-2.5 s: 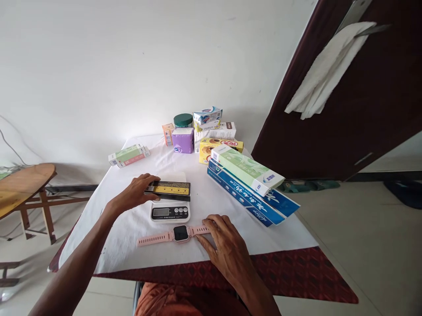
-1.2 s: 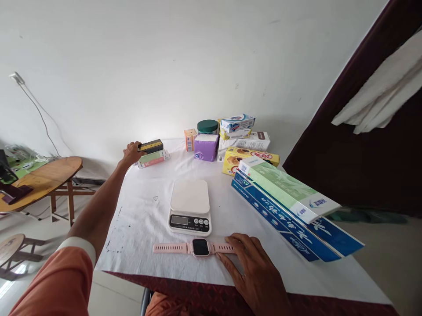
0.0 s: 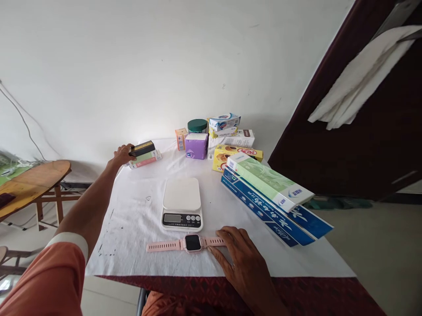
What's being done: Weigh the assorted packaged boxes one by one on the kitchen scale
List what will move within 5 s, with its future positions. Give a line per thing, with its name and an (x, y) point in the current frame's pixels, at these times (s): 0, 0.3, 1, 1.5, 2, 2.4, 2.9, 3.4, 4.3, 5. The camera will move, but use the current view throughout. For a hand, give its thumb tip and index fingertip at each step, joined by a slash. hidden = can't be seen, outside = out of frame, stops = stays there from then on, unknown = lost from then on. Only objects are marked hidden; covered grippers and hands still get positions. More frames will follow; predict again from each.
light green and white box: (269, 181) (269, 181) (269, 181) (269, 181) (275, 181) (191, 172) (178, 196) (176, 196) (141, 166) (146, 169)
right hand: (216, 243)/(215, 234) (216, 242)/(215, 234) (216, 243)/(214, 236) (216, 232)/(214, 225) (206, 211)/(200, 201) (209, 206)/(202, 199) (206, 207)/(200, 201) (205, 207)/(200, 201) (205, 209)/(200, 201) (208, 211)/(202, 202)

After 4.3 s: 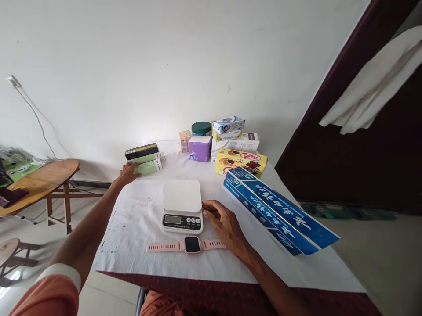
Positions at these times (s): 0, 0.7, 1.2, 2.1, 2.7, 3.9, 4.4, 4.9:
blue toothpaste box: (280, 206) (280, 206) (277, 199) (176, 196) (175, 195) (145, 161) stops
left hand: (141, 175)/(139, 165) (244, 191)/(263, 173) (248, 196)/(264, 186) (165, 204)/(168, 193) (163, 204)/(168, 188) (142, 166)/(142, 157) (243, 199)/(262, 183) (254, 210)/(265, 201)

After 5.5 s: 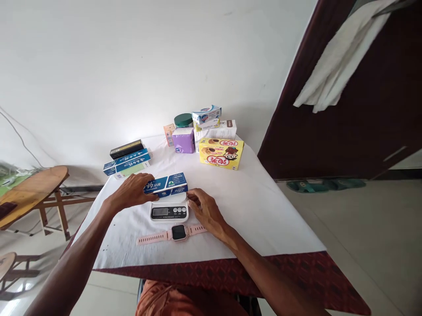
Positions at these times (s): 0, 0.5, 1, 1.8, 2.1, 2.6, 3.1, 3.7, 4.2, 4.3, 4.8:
blue toothpaste box: (162, 186) (161, 190) (160, 190) (123, 155) stops
yellow snack box: (221, 153) (221, 153) (221, 153) (221, 153) (221, 153) (221, 153) (223, 151) (185, 162) (166, 180) (166, 181) (123, 172)
left hand: (158, 196)/(155, 185) (155, 203)/(155, 182) (151, 200)/(152, 187) (124, 160)/(121, 152) (124, 158)/(123, 150) (150, 155)/(149, 142) (222, 156)/(227, 140) (185, 161)/(181, 153) (167, 184)/(166, 168) (166, 186)/(165, 166) (117, 174)/(112, 167)

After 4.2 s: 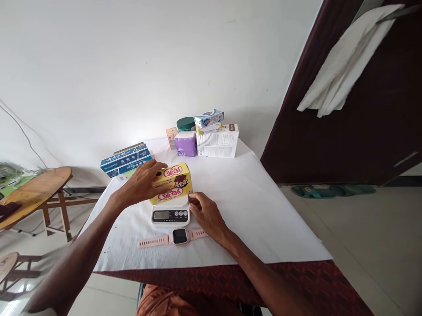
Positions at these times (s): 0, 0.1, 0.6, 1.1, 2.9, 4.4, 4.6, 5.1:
yellow snack box: (168, 183) (168, 184) (125, 174) (122, 176) stops
blue and white soap box: (209, 118) (209, 118) (209, 118) (209, 118) hidden (164, 188) (138, 152) (134, 145)
left hand: (169, 187)/(168, 171) (167, 189)/(167, 169) (120, 177)/(115, 169) (116, 176)/(113, 171) unknown

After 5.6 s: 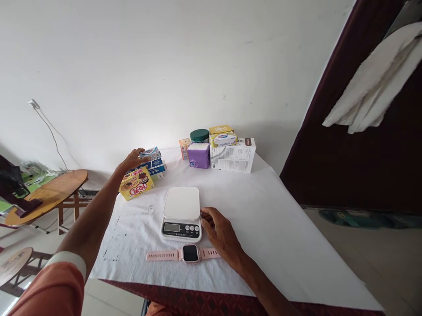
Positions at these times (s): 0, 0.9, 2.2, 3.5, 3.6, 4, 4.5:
yellow and white soap box: (224, 139) (224, 139) (178, 206) (129, 163) (129, 163) (132, 161) (132, 161)
left hand: (150, 159)/(145, 151) (241, 148)/(228, 135) (179, 219)/(177, 194) (132, 166)/(130, 159) (133, 166)/(131, 159) (141, 162)/(133, 149) (208, 157)/(209, 141)

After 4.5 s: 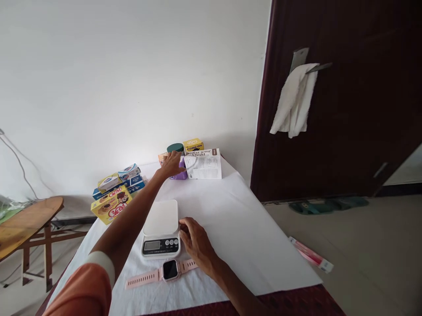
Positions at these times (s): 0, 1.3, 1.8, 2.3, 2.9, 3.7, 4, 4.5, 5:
purple tissue pack: (177, 169) (159, 203) (159, 210) (144, 185) (140, 192) (139, 187) stops
left hand: (183, 170)/(183, 155) (159, 201)/(155, 190) (161, 217)/(155, 185) (144, 186)/(142, 172) (140, 188)/(140, 179) (199, 168)/(195, 154) (201, 170)/(193, 154) (200, 170)/(195, 153) (195, 167)/(186, 159)

